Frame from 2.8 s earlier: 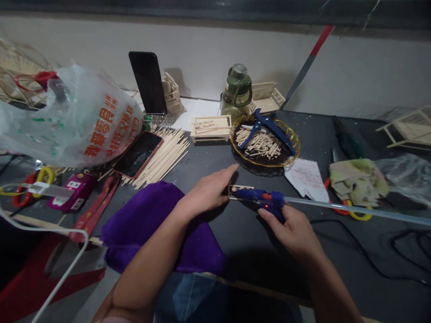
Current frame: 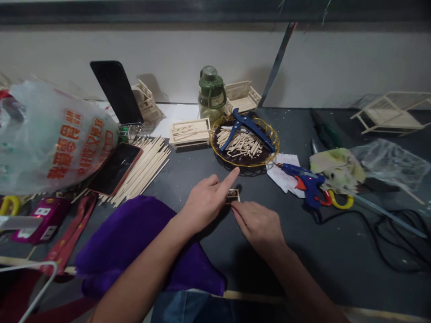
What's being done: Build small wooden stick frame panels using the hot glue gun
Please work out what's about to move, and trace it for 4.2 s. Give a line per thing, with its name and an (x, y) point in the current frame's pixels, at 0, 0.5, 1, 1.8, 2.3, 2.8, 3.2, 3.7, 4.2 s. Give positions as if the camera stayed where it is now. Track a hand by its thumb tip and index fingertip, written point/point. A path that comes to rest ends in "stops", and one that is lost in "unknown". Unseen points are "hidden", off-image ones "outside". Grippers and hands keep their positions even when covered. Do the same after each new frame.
left hand: (222, 194)/(237, 170) (223, 193)/(236, 171) (224, 193)/(238, 173) (223, 192)/(234, 173) (223, 191)/(232, 172) (222, 193)/(233, 173) (218, 191)/(226, 164) (213, 204)/(219, 165) (210, 194)/(218, 160)
right hand: (237, 207)/(232, 207) (237, 206)/(232, 207) (237, 206)/(232, 207) (236, 206)/(231, 205) (236, 205)/(231, 206) (237, 205)/(231, 206) (236, 206)/(231, 206) (233, 208)/(227, 198) (234, 208)/(225, 197)

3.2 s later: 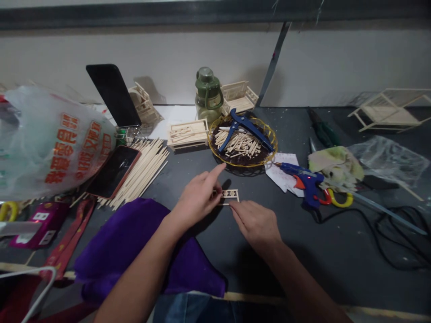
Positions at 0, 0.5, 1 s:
left hand: (217, 192)/(225, 165) (212, 205)/(218, 166) (209, 195)/(216, 161)
right hand: (235, 207)/(231, 207) (232, 208)/(226, 199) (233, 209)/(224, 198)

